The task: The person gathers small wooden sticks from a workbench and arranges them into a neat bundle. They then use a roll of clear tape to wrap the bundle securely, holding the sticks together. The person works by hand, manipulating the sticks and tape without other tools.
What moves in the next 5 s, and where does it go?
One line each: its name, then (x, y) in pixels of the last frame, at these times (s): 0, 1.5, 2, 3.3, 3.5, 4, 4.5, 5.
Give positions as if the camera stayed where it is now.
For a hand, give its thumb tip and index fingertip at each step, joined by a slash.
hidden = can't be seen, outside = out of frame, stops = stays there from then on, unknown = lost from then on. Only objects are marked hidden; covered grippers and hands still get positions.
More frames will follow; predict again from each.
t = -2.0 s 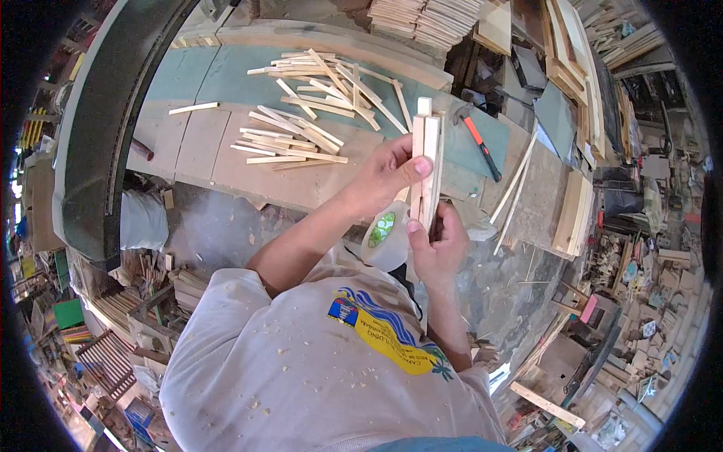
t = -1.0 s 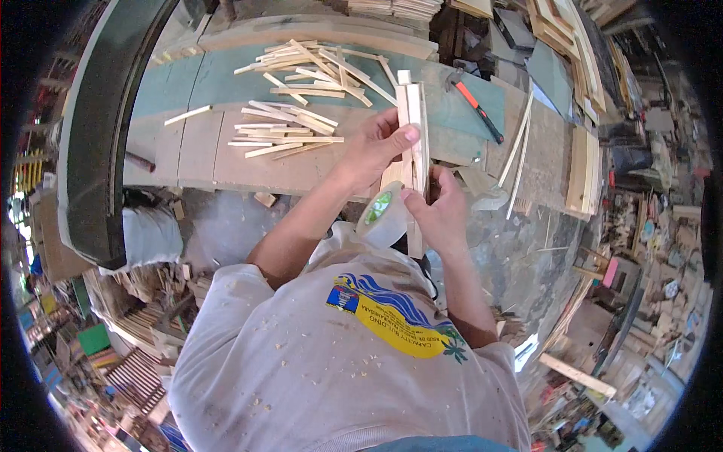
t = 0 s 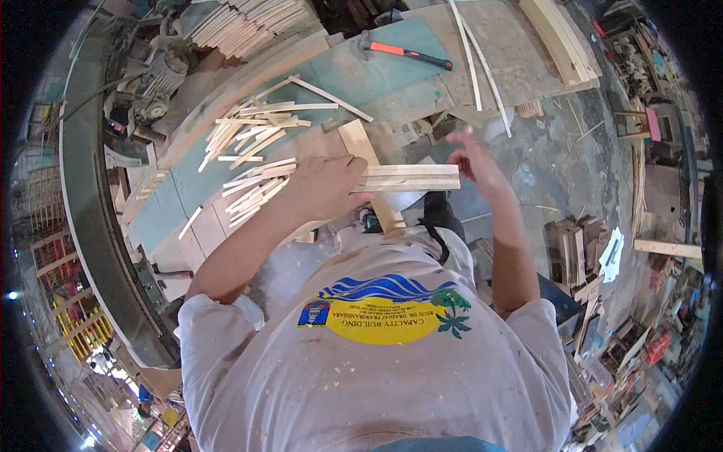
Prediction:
bundle of wooden sticks: (386, 177) (372, 136) (384, 126) (410, 143) (404, 140) (420, 178) (405, 151) (413, 161)
roll of clear tape: (401, 199) (410, 148) (425, 194) (445, 188) (429, 179) (416, 170) (436, 187) (435, 182)
left hand: (368, 196)/(355, 172) (373, 153)/(355, 136) (379, 157)/(360, 145) (402, 177)/(375, 160) (395, 176)/(371, 167) (410, 214)/(405, 207) (399, 185)/(381, 155) (408, 195)/(399, 190)
right hand: (460, 132)/(443, 142) (400, 114)/(400, 113) (419, 175)/(414, 172) (438, 125)/(446, 116) (418, 164)/(443, 127) (425, 191)/(413, 151) (408, 155)/(410, 146) (414, 169)/(415, 142)

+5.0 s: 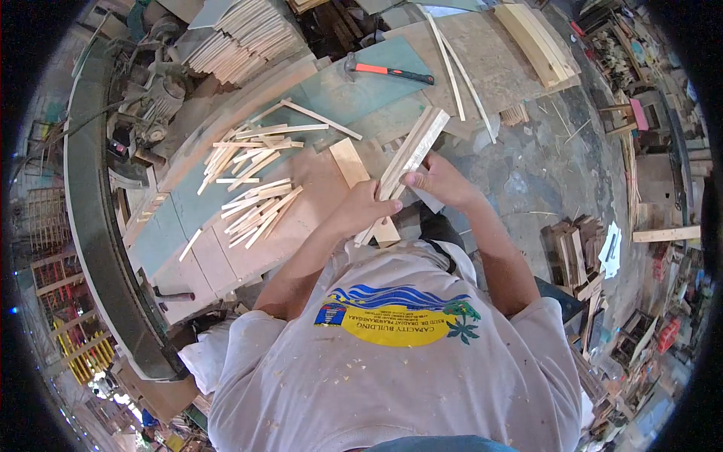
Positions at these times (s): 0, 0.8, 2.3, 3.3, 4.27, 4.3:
bundle of wooden sticks: (402, 172) (402, 163) (385, 161) (369, 153) stops
roll of clear tape: (425, 190) (420, 190) (416, 196) (402, 190) stops
left hand: (399, 205)/(391, 201) (397, 198)/(375, 200) (382, 214)/(377, 213) (369, 203)/(362, 201) (370, 207)/(363, 201) (371, 210)/(368, 204)
right hand: (404, 178)/(403, 154) (395, 171)/(410, 149) (393, 194)/(390, 157) (372, 192)/(379, 154) (373, 191)/(372, 159) (375, 192)/(371, 161)

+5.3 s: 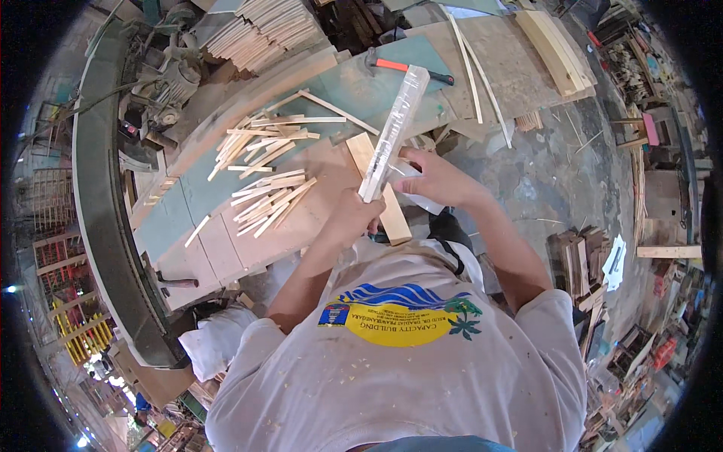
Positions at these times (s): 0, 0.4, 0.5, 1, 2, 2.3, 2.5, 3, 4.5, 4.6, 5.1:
bundle of wooden sticks: (387, 147) (407, 158) (406, 158) (394, 149) (385, 143) (393, 144) (400, 143) (363, 148) (378, 145) (390, 144) (398, 138)
roll of clear tape: (419, 192) (429, 201) (431, 202) (430, 204) (419, 197) (425, 196) (422, 196) (405, 206) (420, 212) (425, 213) (419, 210)
left hand: (385, 205)/(382, 203) (386, 223)/(402, 236) (392, 213)/(400, 218) (390, 217)/(389, 212) (387, 205)/(385, 205) (379, 211)/(394, 215) (370, 187)/(371, 179) (383, 131)/(363, 111) (403, 137)/(399, 123) (406, 142)/(407, 124) (413, 142)/(386, 116)
right hand: (392, 190)/(392, 156) (406, 204)/(385, 180) (402, 200)/(388, 173) (394, 201)/(392, 167) (385, 195)/(380, 166) (389, 200)/(383, 175) (385, 195)/(386, 175) (370, 212)/(372, 180) (388, 218)/(382, 194) (391, 220)/(386, 201) (382, 207)/(380, 185)

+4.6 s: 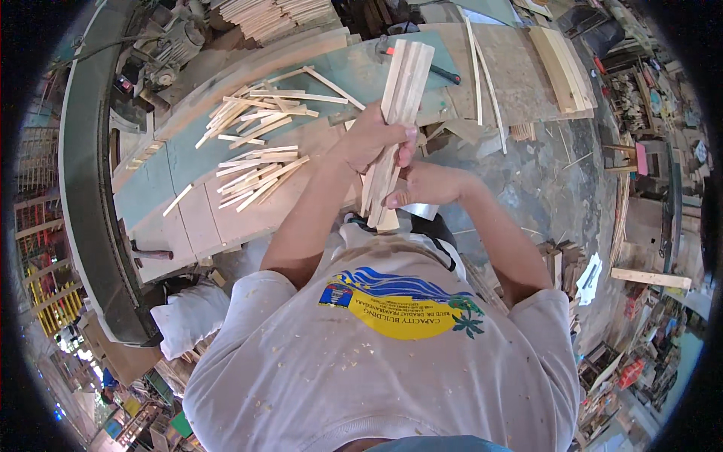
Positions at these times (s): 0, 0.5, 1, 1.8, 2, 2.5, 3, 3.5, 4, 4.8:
bundle of wooden sticks: (394, 130) (400, 127) (388, 134) (379, 126) (384, 126) (375, 131) (396, 142) (383, 147) (401, 147) (396, 141)
roll of clear tape: (419, 203) (410, 201) (419, 202) (414, 195) (416, 193) (406, 199) (407, 206) (408, 214) stops
left hand: (413, 130)/(415, 113) (415, 132)/(392, 103) (387, 98)/(420, 99) (393, 124)/(395, 100) (395, 118)/(405, 94) (397, 108)/(373, 105) (409, 118)/(403, 107) (405, 119)/(401, 113) (407, 118)/(405, 110) (405, 131)/(422, 127)
right hand: (385, 206)/(380, 187) (374, 193)/(373, 171) (392, 207)/(381, 181) (382, 195)/(380, 171) (386, 194)/(383, 180) (377, 196)/(382, 177) (376, 201)/(374, 186) (379, 214)/(375, 189) (379, 212)/(371, 195) (379, 215)/(373, 200)

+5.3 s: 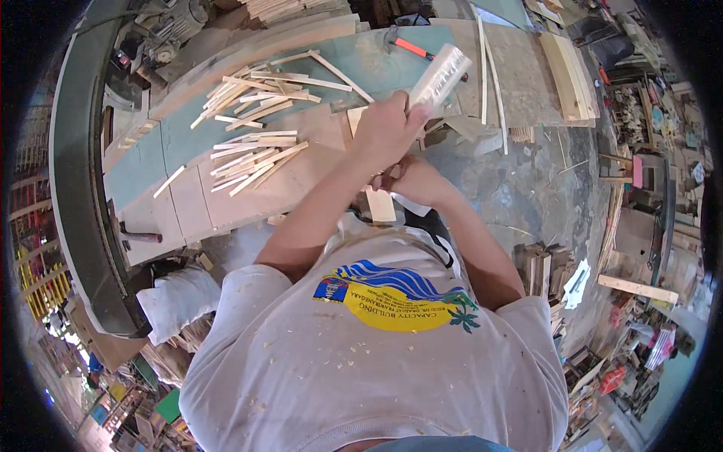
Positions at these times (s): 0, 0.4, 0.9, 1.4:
bundle of wooden sticks: (416, 113) (414, 133) (406, 164) (388, 149)
roll of clear tape: (411, 202) (396, 202) (365, 199) (354, 153)
left hand: (426, 109)/(403, 118) (430, 113)/(418, 130) (387, 97)/(384, 98) (365, 154)/(355, 122)
right hand: (371, 191)/(378, 173) (388, 191)/(409, 164) (428, 183)/(435, 150) (411, 177)/(427, 157)

